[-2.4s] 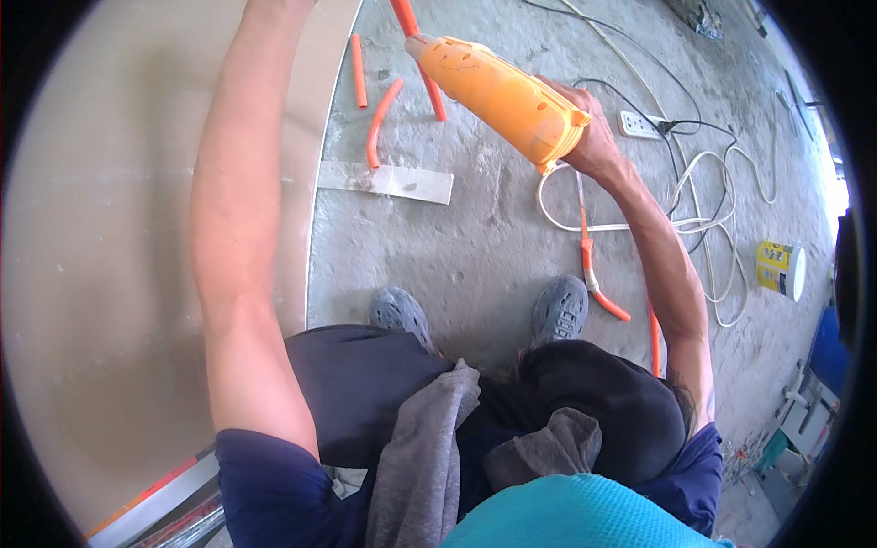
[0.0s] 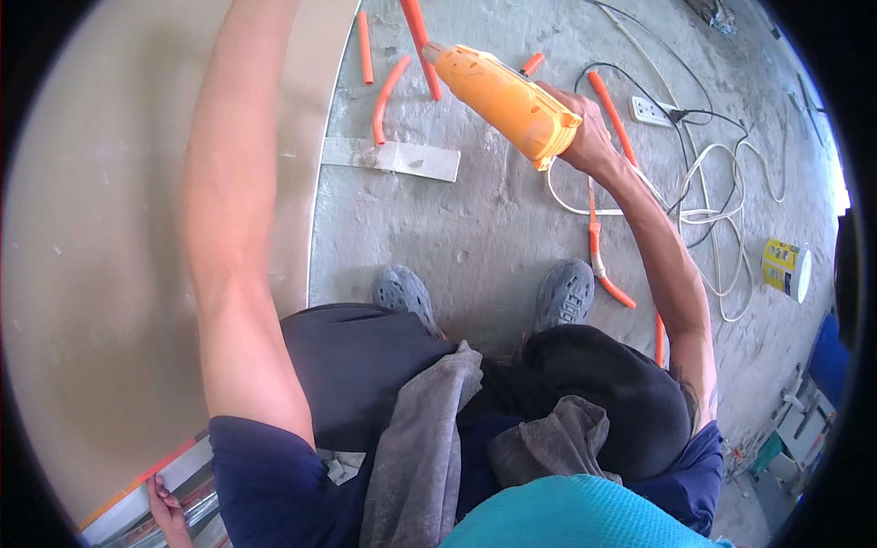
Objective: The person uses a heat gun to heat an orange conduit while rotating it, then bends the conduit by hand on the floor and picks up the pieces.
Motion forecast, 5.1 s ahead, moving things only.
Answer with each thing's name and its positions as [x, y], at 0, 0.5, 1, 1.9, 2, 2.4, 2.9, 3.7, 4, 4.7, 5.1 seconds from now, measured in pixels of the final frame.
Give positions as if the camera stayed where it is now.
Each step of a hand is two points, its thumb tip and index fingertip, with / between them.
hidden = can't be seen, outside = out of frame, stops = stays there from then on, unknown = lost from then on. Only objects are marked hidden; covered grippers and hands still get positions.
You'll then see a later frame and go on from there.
yellow heat gun: [510, 105] [521, 66] [520, 68] [458, 37] [460, 34] [485, 49] stops
medium-length orange conduit: hidden [409, 26] outside hidden hidden hidden hidden [477, 203] [525, 209] [573, 232] [561, 234]
saw blade with taped orange pipe handle: [596, 258] [596, 258] [596, 258] [596, 258] [596, 258] [596, 258] [596, 258] [655, 209] [643, 241] stops
right hand: [532, 125]/[532, 97] [548, 95]/[550, 57] [551, 105]/[546, 88] [486, 70]/[481, 51] [483, 68]/[482, 47] [485, 118]/[489, 106] [602, 273]/[616, 258] [657, 226]/[662, 223] [632, 276]/[634, 267] [616, 324]/[627, 310] [607, 299]/[612, 288]

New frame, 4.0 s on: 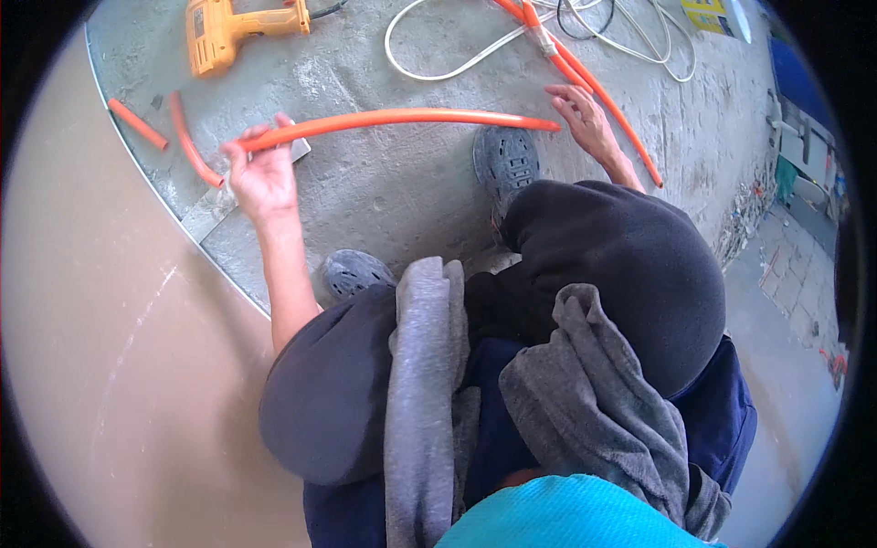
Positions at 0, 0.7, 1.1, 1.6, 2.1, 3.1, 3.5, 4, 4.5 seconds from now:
medium-length orange conduit: [395, 116] [459, 97] [455, 107] [448, 111] [470, 112] [465, 112] [484, 111] [479, 115] [475, 120]
left hand: [224, 142]/[237, 136] [344, 91]/[347, 73] [347, 106]/[347, 94] [443, 114]/[449, 102] [452, 112]/[456, 105] [389, 111]/[394, 91] [357, 104]/[360, 88] [340, 107]/[342, 87] [333, 118]/[334, 99]
right hand: [556, 96]/[552, 84] [572, 150]/[573, 130] [545, 132]/[543, 118] [546, 133]/[544, 123] [572, 143]/[574, 128] [578, 141]/[579, 127] [581, 140]/[582, 128] [581, 148]/[585, 133] [580, 152]/[581, 140]

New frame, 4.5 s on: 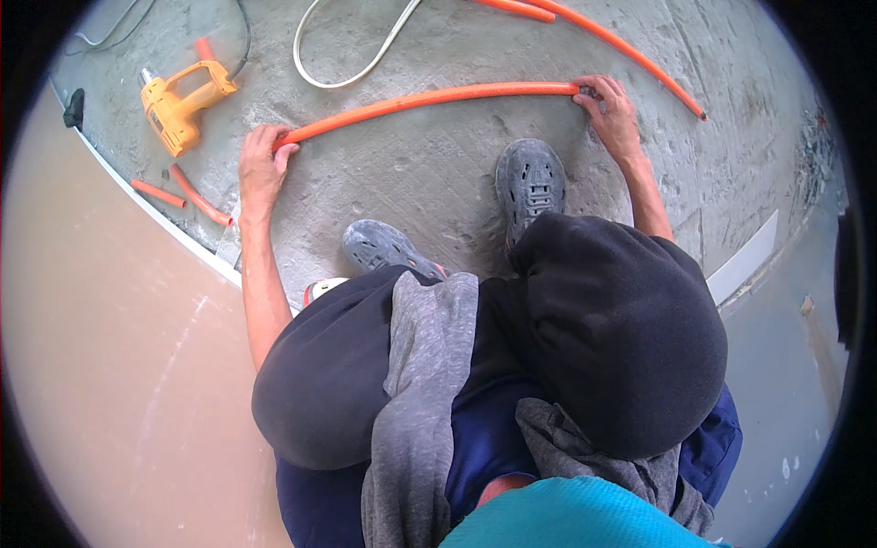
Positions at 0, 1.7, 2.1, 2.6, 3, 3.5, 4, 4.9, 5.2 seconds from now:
medium-length orange conduit: [422, 99] [419, 93] [416, 93] [393, 99] [391, 103] [391, 103] [410, 97] stops
left hand: [296, 143]/[289, 127] [369, 120]/[361, 96] [355, 113]/[349, 95] [280, 139]/[272, 128] [265, 198]/[264, 206] [362, 157]/[357, 150] [392, 107]/[389, 91] [266, 147]/[256, 135] [281, 144]/[269, 125]
right hand: [581, 94]/[578, 79] [402, 113]/[382, 98] [492, 89]/[486, 79] [611, 90]/[611, 85] [546, 190]/[541, 179] [480, 135]/[467, 124] [456, 98]/[441, 89] [561, 152]/[558, 142] [532, 186]/[527, 175]

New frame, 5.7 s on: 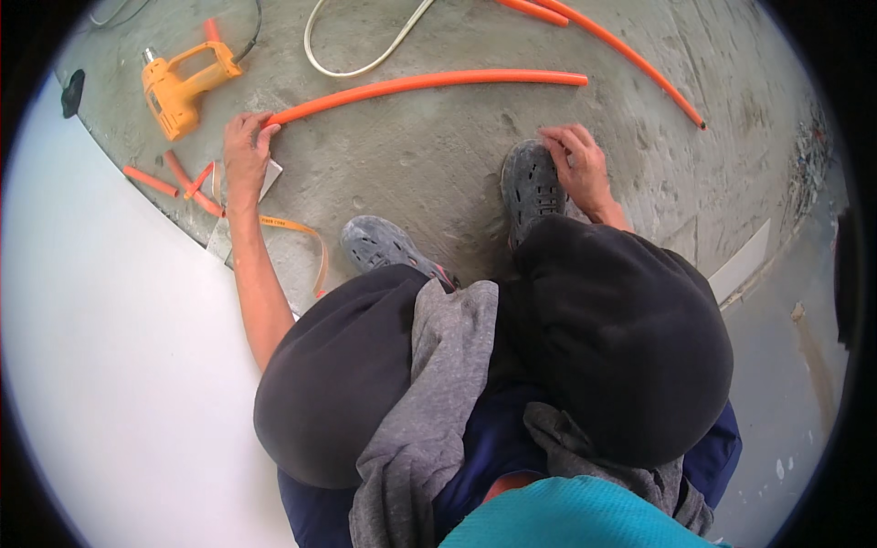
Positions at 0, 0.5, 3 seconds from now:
right hand: [549, 141]/[545, 131] [531, 108]/[523, 88] [472, 34]/[458, 6]

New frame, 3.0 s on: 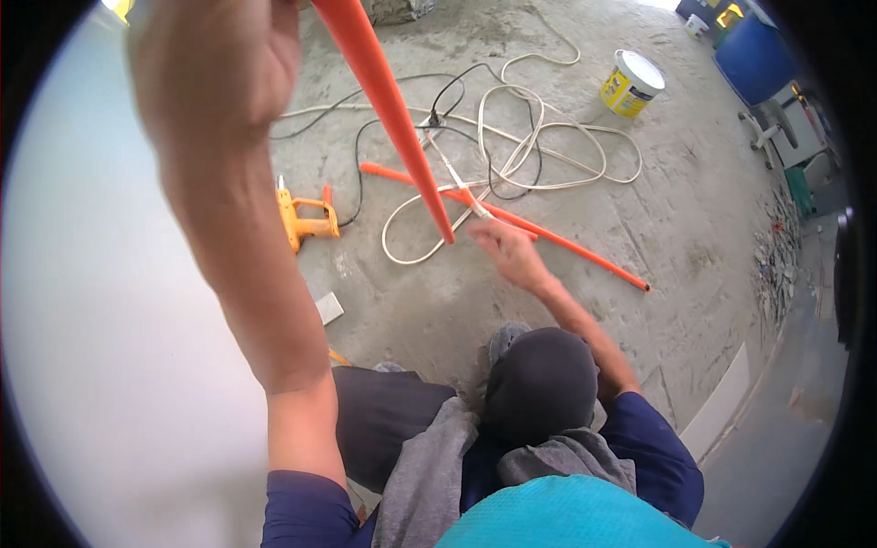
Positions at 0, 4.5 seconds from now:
right hand: [477, 243]/[473, 227] [491, 273]/[486, 266]

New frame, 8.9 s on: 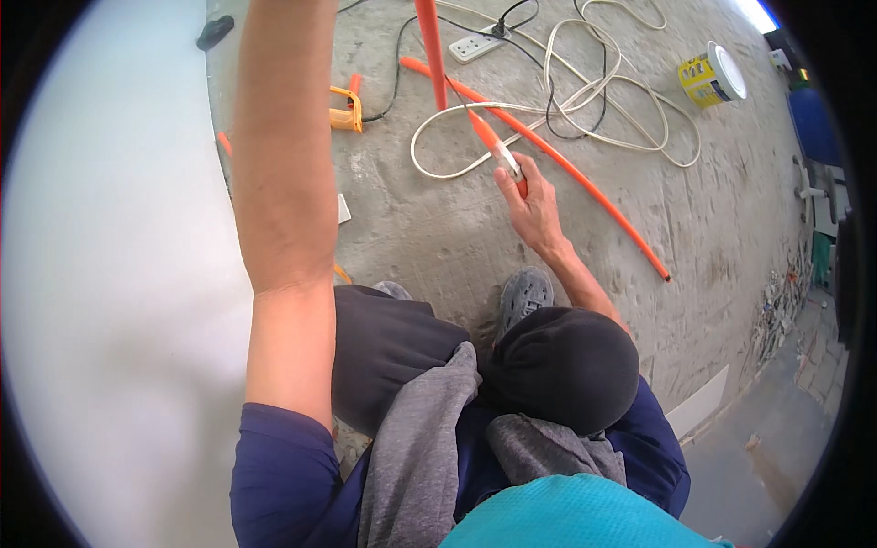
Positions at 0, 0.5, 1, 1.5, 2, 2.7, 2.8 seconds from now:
medium-length orange conduit: hidden hidden [431, 20] [511, 230] [552, 233] [546, 246] [547, 246]
saw blade with taped orange pipe handle: [499, 151] [573, 93] [719, 265] [757, 338] [627, 297] [561, 296] [597, 306]
right hand: [501, 167]/[507, 157] [563, 114]/[560, 88] [708, 271]/[708, 261] [765, 335]/[758, 331] [626, 299]/[634, 283] [558, 309]/[566, 280] [592, 318]/[604, 293]

